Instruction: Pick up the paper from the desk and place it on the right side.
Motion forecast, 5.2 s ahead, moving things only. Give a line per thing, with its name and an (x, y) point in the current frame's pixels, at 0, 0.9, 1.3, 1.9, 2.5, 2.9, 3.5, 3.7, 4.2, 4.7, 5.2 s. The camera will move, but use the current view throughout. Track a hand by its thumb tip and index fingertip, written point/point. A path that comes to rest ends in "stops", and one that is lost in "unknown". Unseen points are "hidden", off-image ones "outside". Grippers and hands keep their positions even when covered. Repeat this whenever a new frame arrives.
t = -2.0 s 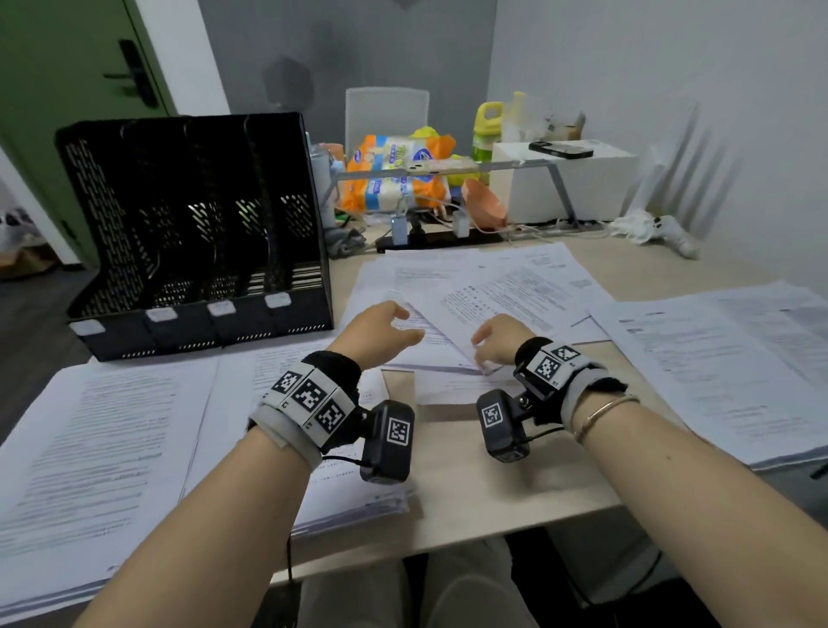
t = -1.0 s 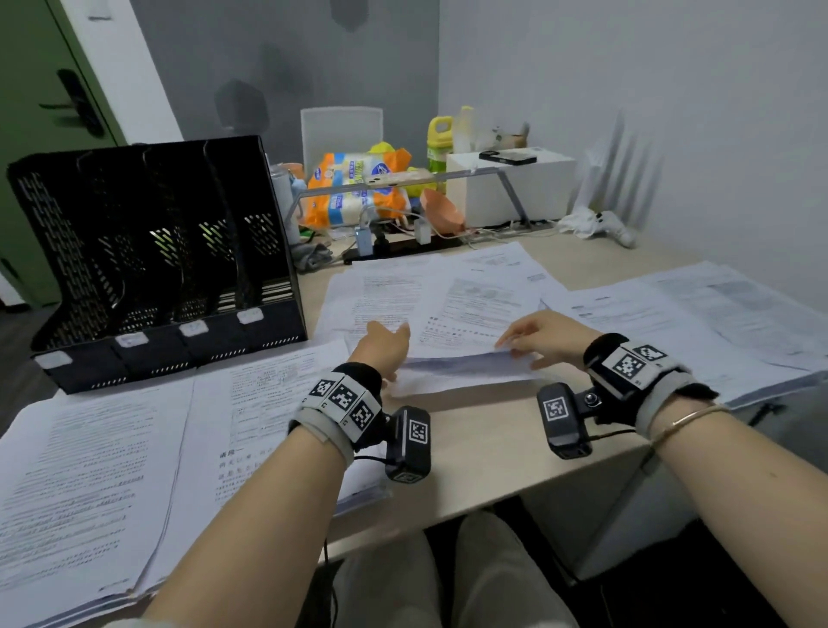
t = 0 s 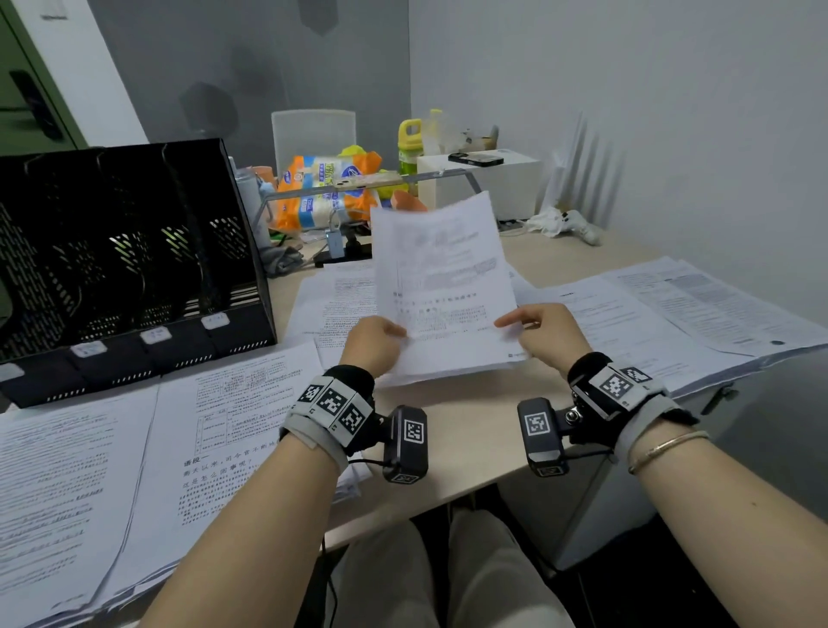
printed sheet with table and large characters: (444, 287) (392, 248) (317, 273) (188, 333) (199, 416) (218, 455) (214, 425) stops
printed sheet with dense text: (347, 304) (347, 304) (347, 304) (347, 304) (347, 304) (347, 304) (347, 304) (358, 314) (373, 313) (420, 324) (443, 247)
left hand: (393, 343)/(407, 333) (340, 340)/(346, 302) (278, 363)/(285, 319) (129, 442)/(159, 388) (129, 451)/(133, 422) (217, 463)/(207, 484) (343, 360)/(329, 365) (354, 363)/(341, 367) (336, 368)/(331, 373) (373, 365)/(360, 363) (397, 331)/(393, 327)
right hand: (536, 342)/(497, 326) (467, 336)/(439, 305) (416, 345)/(379, 321) (332, 375)/(300, 360) (313, 411)/(302, 385) (318, 445)/(317, 425) (403, 357)/(410, 351) (407, 360)/(410, 351) (431, 334)/(437, 341) (503, 365)/(497, 351) (528, 322)/(519, 313)

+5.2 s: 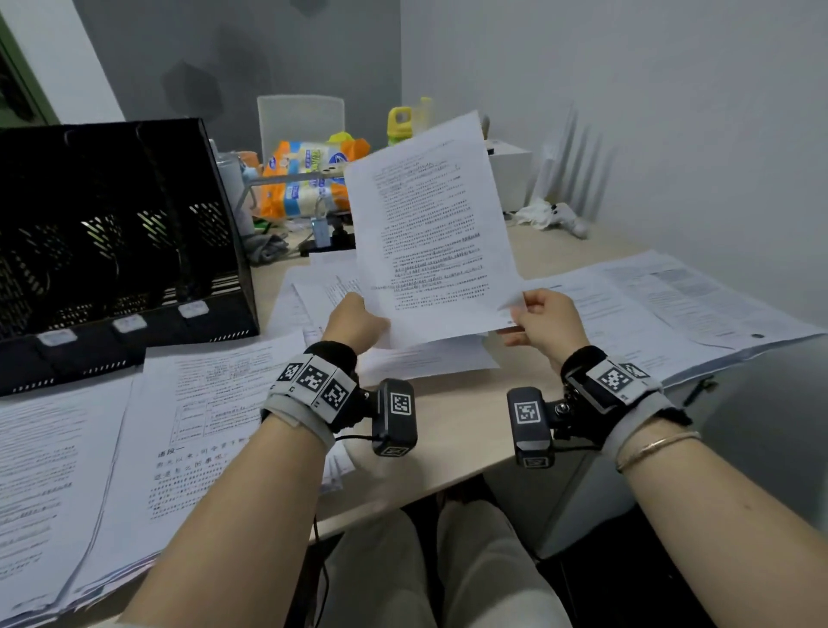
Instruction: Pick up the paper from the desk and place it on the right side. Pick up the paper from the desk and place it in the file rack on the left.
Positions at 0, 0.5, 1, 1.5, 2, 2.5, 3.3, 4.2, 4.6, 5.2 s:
printed sheet with dense text: (431, 236) (447, 222) (393, 217) (264, 246) (85, 301) (24, 426) (40, 481) outside stops
left hand: (382, 321)/(378, 317) (375, 311)/(389, 299) (311, 312)/(326, 297) (145, 360)/(177, 339) outside outside outside (290, 327)/(291, 332) (355, 322)/(355, 331) (380, 346)/(367, 352)
right hand: (515, 313)/(507, 304) (517, 324)/(511, 310) (459, 317)/(463, 293) (348, 318)/(314, 295) (174, 349)/(158, 342) (72, 454)/(82, 423) (49, 497)/(88, 476) (373, 331)/(381, 334) (461, 331)/(469, 330) (467, 326)/(474, 333)

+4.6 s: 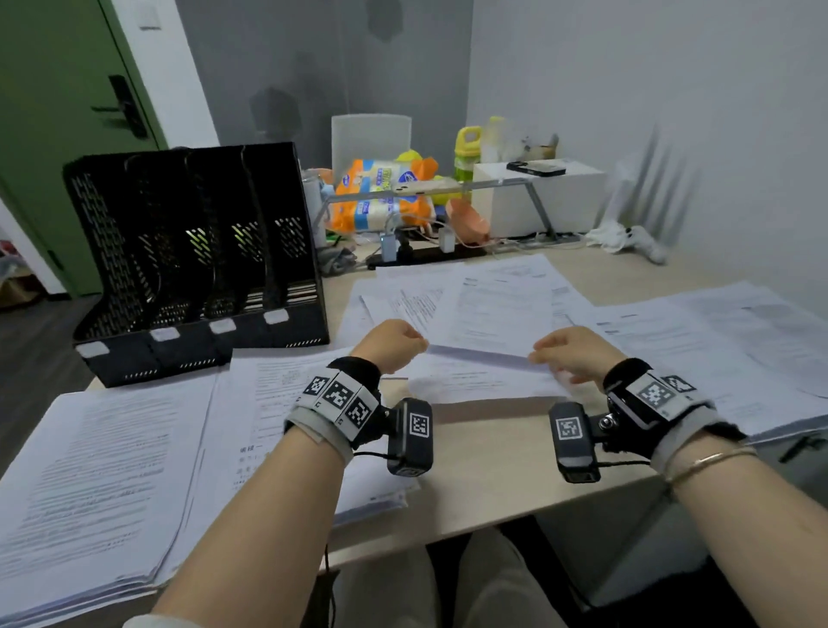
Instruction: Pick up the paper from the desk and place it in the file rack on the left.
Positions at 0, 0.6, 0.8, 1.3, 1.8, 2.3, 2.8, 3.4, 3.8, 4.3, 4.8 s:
printed worksheet with bold headings: (494, 311) (493, 313) (495, 322) (501, 328) (501, 316) (445, 275) (353, 276) (387, 289) (427, 307) (503, 300) (610, 275)
left hand: (426, 340)/(424, 349) (446, 365)/(432, 370) (433, 351)/(418, 350) (433, 323)/(413, 327) (441, 350)/(433, 366) (399, 328)/(397, 331) (295, 334)/(301, 333) (318, 345)/(328, 353) (359, 351)/(368, 339) (466, 332)/(462, 316) (582, 321)/(583, 301)
right hand: (531, 357)/(538, 356) (535, 351)/(541, 359) (545, 351)/(551, 360) (570, 361)/(569, 361) (581, 365)/(561, 357) (529, 341)/(530, 331) (472, 379)/(483, 381) (461, 331)/(461, 343) (496, 351)/(487, 338) (579, 346)/(576, 326) (676, 342)/(665, 332)

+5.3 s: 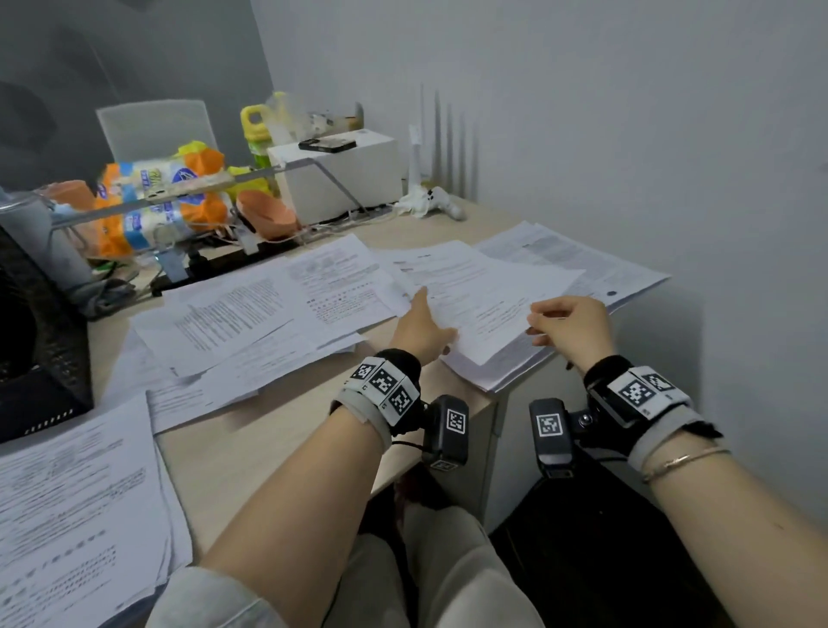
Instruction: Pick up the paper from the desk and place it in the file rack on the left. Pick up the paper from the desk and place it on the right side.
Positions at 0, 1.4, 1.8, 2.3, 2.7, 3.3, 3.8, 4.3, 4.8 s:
printed worksheet with bold headings: (481, 295) (469, 314) stops
printed sheet with dense text: (220, 320) (220, 320) (220, 320) (202, 327) (197, 352) (198, 310) (175, 295) (40, 345) outside
left hand: (453, 329)/(423, 287) (252, 347)/(234, 334) (191, 379)/(185, 366) (214, 356)/(203, 363) (241, 401)/(264, 398) (83, 365)/(110, 368) (103, 392)/(90, 362) outside outside
right hand: (529, 319)/(528, 312) (335, 324)/(327, 318) (293, 362)/(298, 348) (259, 333)/(262, 326) (268, 384)/(264, 387) (296, 347)/(263, 351) (307, 341)/(268, 336) (185, 386)/(143, 366) outside

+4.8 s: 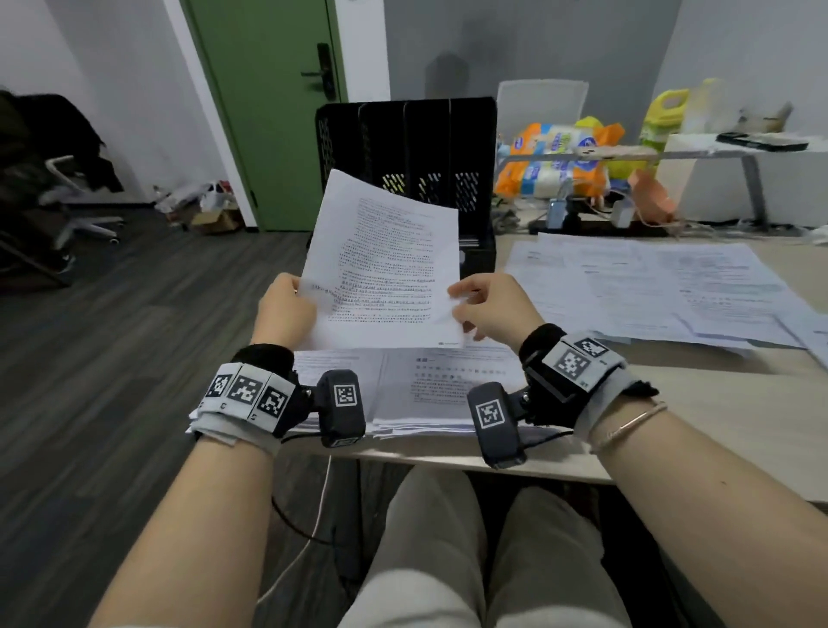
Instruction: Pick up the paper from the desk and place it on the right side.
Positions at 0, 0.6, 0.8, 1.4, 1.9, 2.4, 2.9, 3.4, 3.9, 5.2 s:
printed sheet with dense text: (384, 269) (318, 333) (326, 351) (309, 356) stops
printed sheet with table and large characters: (731, 287) (731, 287) (731, 287) (731, 287) (731, 287) (731, 287) (731, 287) (670, 304) (668, 315) (637, 274)
left hand: (304, 297)/(310, 290) (223, 352)/(224, 324) (246, 359)/(255, 342) (376, 316)/(371, 319) (548, 312)/(537, 311) (641, 324)/(626, 314) (625, 340)/(630, 342) (654, 309)/(621, 319) (623, 333)/(638, 329) (564, 290)/(581, 272)
right hand: (458, 311)/(447, 295) (368, 375)/(374, 351) (364, 383)/(372, 359) (419, 328)/(422, 320) (599, 321)/(595, 313) (679, 339)/(675, 330) (686, 349)/(701, 359) (680, 349)/(682, 365) (673, 360)/(666, 363) (702, 362)/(679, 343)

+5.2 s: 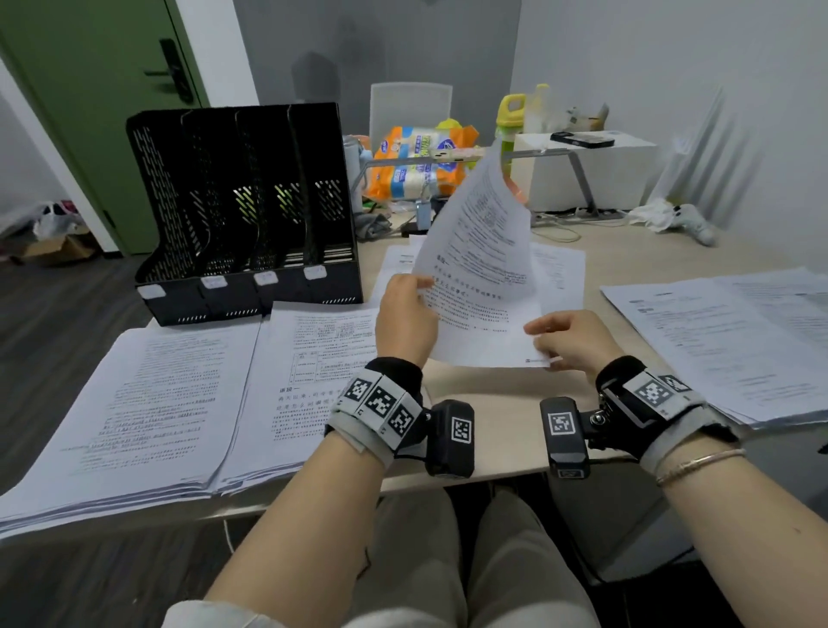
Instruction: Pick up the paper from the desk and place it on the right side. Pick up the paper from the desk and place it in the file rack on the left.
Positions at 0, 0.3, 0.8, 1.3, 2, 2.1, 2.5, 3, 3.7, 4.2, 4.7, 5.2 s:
printed sheet with table and large characters: (481, 272) (416, 272) (330, 348) (339, 379) (325, 371) stops
printed worksheet with bold headings: (550, 278) (550, 278) (550, 278) (550, 278) (550, 278) (550, 278) (509, 276) (530, 300) (473, 236) (484, 230) (624, 237) (799, 294)
left hand: (413, 297)/(428, 277) (330, 314)/(357, 295) (235, 380)/(257, 366) (308, 390)/(299, 393) (399, 337)/(389, 353) (418, 327)/(411, 338) (453, 307)/(432, 299) (463, 336)/(479, 335) (391, 315)/(410, 282) (399, 303)/(416, 267) (522, 303)/(537, 274) (671, 333)/(668, 309)
right hand: (542, 346)/(523, 331) (473, 335)/(463, 325) (401, 371)/(406, 343) (410, 391)/(408, 380) (500, 342)/(500, 340) (506, 349)/(509, 344) (516, 341)/(522, 339) (526, 358)/(524, 370) (493, 340)/(484, 338) (487, 338)/(487, 298) (616, 323)/(617, 301) (805, 348)/(790, 339)

